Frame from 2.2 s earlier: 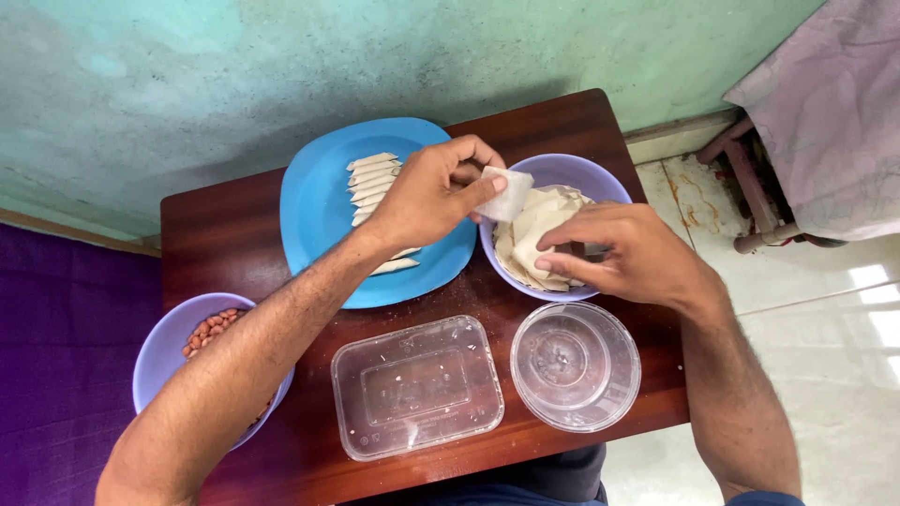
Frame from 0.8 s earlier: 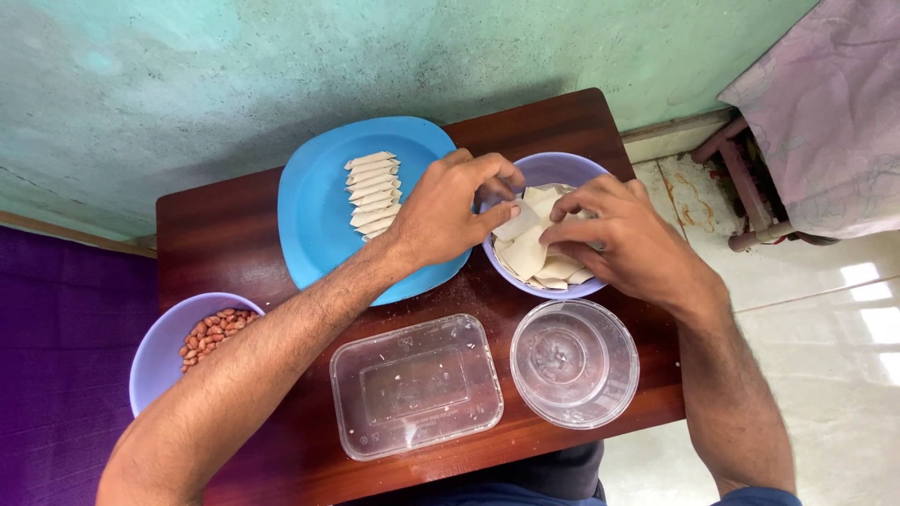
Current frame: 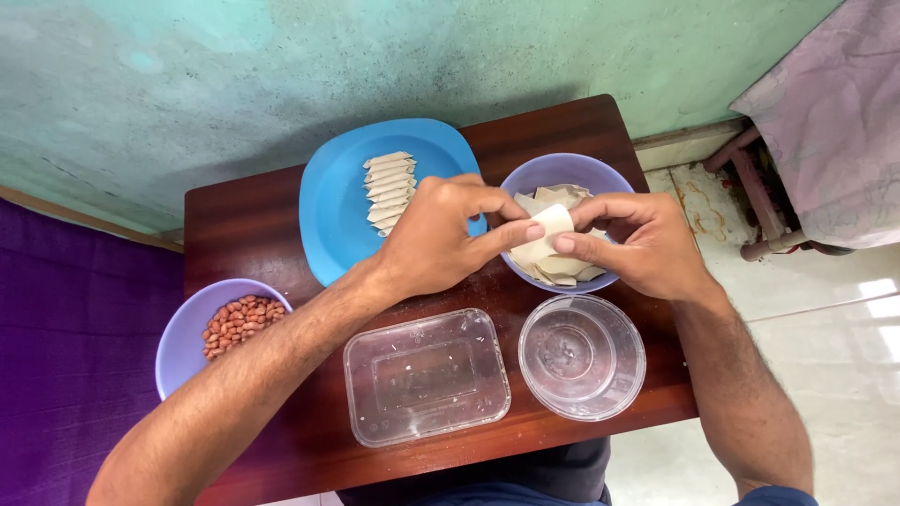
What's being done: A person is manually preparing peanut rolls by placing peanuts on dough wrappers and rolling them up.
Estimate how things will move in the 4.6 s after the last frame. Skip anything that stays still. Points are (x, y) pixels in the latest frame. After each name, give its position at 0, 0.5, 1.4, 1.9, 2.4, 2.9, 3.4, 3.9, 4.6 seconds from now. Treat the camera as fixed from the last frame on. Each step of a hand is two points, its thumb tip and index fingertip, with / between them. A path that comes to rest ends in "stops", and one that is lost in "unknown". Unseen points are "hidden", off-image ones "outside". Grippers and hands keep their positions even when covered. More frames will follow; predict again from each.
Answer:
square white dough wrapper: (550, 229) (512, 257) (440, 411) (404, 403) (399, 407) (409, 419) (403, 398) (406, 408) (391, 410)
left hand: (539, 230)/(532, 234) (487, 276)/(504, 250) (428, 399)/(415, 412) (396, 420)/(385, 440) (360, 407)/(393, 436) (413, 409)/(396, 435) (355, 391)/(384, 427) (404, 390)/(385, 428) (376, 418)/(386, 411)
right hand: (556, 246)/(554, 227) (543, 285)/(529, 261) (446, 390)/(450, 394) (430, 388)/(435, 407) (394, 404)/(412, 414) (432, 382)/(462, 420) (383, 413)/(415, 413) (428, 374)/(458, 416) (421, 374)/(445, 414)

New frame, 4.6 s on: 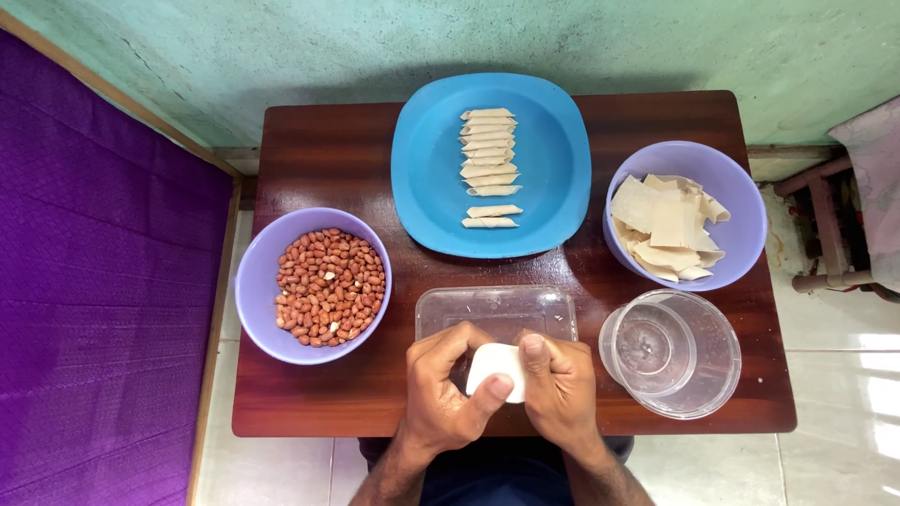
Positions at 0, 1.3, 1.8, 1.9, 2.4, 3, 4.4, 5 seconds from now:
square white dough wrapper: (496, 371) (496, 341) (499, 355) (500, 360) (500, 358) (498, 353) (516, 351) (503, 342)
left hand: (508, 376)/(491, 371) (486, 336)/(487, 347) (483, 352)/(489, 370) (507, 351)/(494, 365) (488, 344)/(490, 355) (474, 339)/(484, 361) (515, 356)/(499, 328) (501, 347)/(492, 345)
right hand: (527, 341)/(535, 385) (513, 375)/(514, 322) (539, 335)/(511, 344) (535, 336)/(516, 344) (534, 349)/(521, 347) (544, 350)/(520, 343) (543, 336)/(514, 359) (525, 344)/(508, 347)

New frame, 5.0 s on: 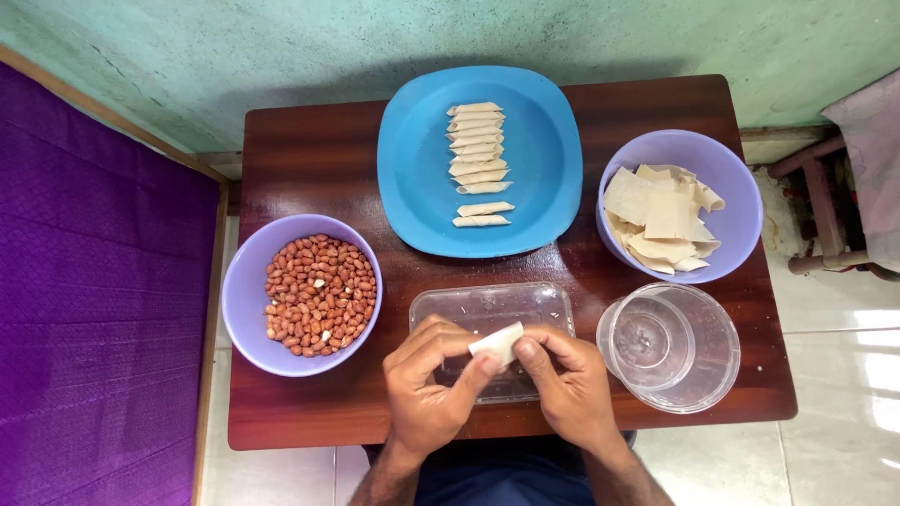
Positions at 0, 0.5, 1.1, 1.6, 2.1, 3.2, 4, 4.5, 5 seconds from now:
left hand: (495, 352)/(486, 349) (490, 346)/(494, 353) (502, 393)/(492, 357) (501, 396)/(490, 357) (497, 396)/(477, 357) (461, 381)/(462, 337) (334, 337)/(323, 296) (318, 323)/(331, 284) (271, 302)/(289, 279)
right hand: (519, 345)/(503, 349) (518, 345)/(505, 340) (533, 371)/(509, 349) (472, 435)/(475, 330) (484, 430)/(502, 333) (507, 387)/(502, 371) (453, 390)/(447, 378) (370, 364)/(356, 345) (365, 283)/(326, 292)

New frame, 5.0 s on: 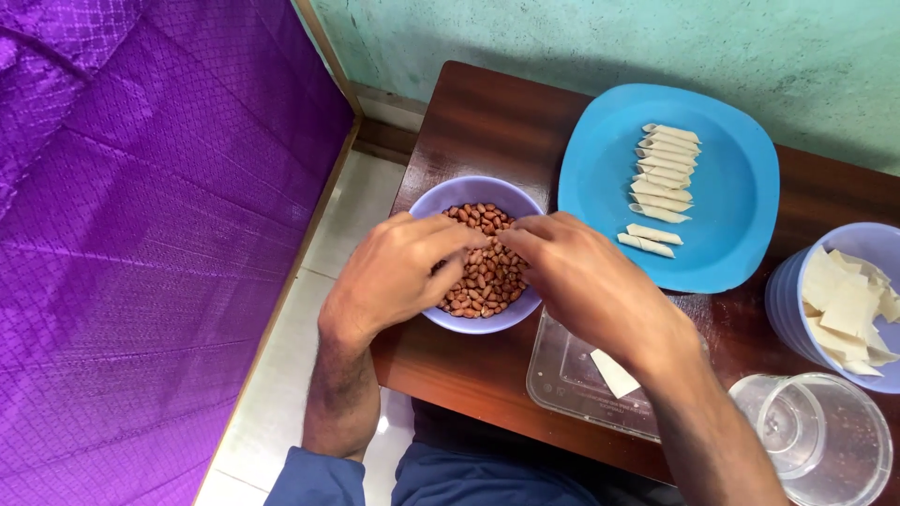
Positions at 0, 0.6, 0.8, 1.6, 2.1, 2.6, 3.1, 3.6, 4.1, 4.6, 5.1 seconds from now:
left hand: (459, 255)/(483, 240) (445, 229)/(459, 227) (445, 235)/(458, 227) (471, 282)/(475, 257) (466, 247)/(480, 233) (431, 236)/(470, 221) (441, 236)/(469, 220) (438, 236)/(462, 222) (467, 260)/(476, 241) (472, 271)/(481, 260) (424, 225)/(457, 221)
right hand: (551, 270)/(509, 265) (492, 247)/(480, 237) (504, 219)/(473, 223) (546, 245)/(534, 260) (547, 241)/(495, 247) (526, 232)/(480, 230) (480, 253)/(470, 234) (501, 224)/(475, 227) (498, 223)/(472, 215) (502, 228)/(506, 240) (531, 226)/(482, 226)

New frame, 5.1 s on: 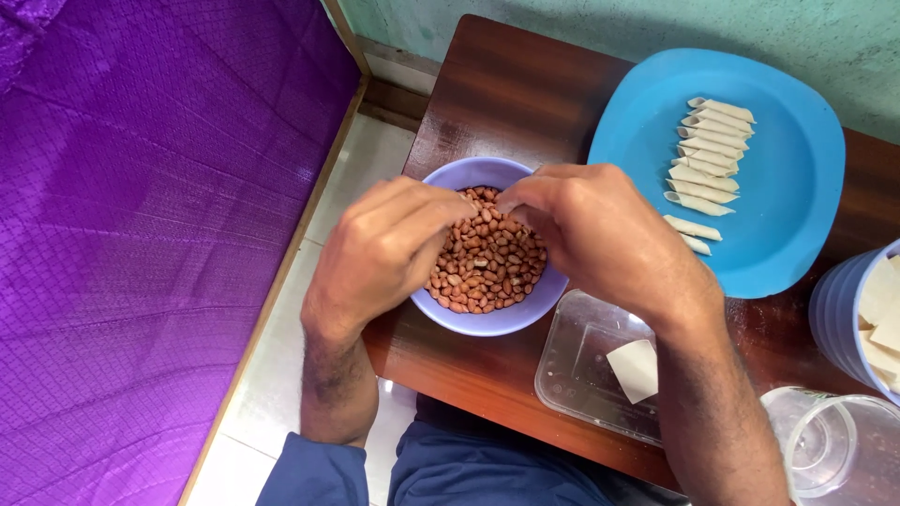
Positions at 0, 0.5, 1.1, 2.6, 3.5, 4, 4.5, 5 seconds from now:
left hand: (431, 212)/(471, 210) (433, 201)/(456, 198) (445, 215)/(466, 205) (444, 241)/(450, 249) (443, 225)/(457, 229) (455, 261)/(473, 243) (450, 215)/(468, 212) (438, 217)/(455, 214)
right hand: (557, 218)/(499, 215) (487, 283)/(467, 232) (506, 225)/(487, 224) (517, 252)/(510, 257) (502, 223)/(474, 206) (552, 224)/(494, 219) (490, 320)/(455, 235) (505, 256)/(498, 251)

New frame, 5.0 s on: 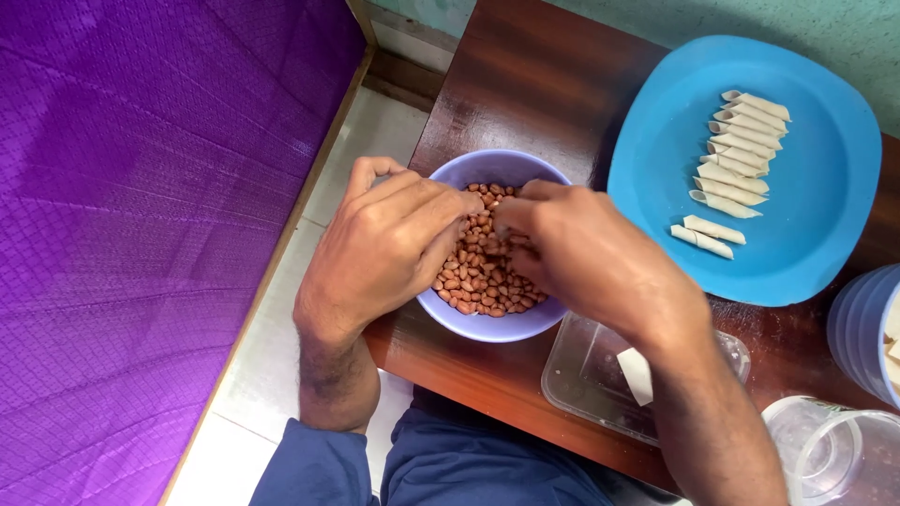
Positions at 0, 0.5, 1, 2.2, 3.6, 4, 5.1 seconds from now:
left hand: (456, 208)/(475, 206) (493, 269)/(462, 277) (433, 244)/(425, 254) (431, 304)/(448, 221) (463, 341)/(463, 237) (441, 354)/(456, 239) (462, 378)/(476, 300)
right hand: (522, 251)/(515, 244) (533, 231)/(515, 246) (523, 243)/(462, 229) (532, 282)/(498, 273) (550, 297)/(532, 319) (538, 247)/(494, 217) (530, 255)/(495, 218)

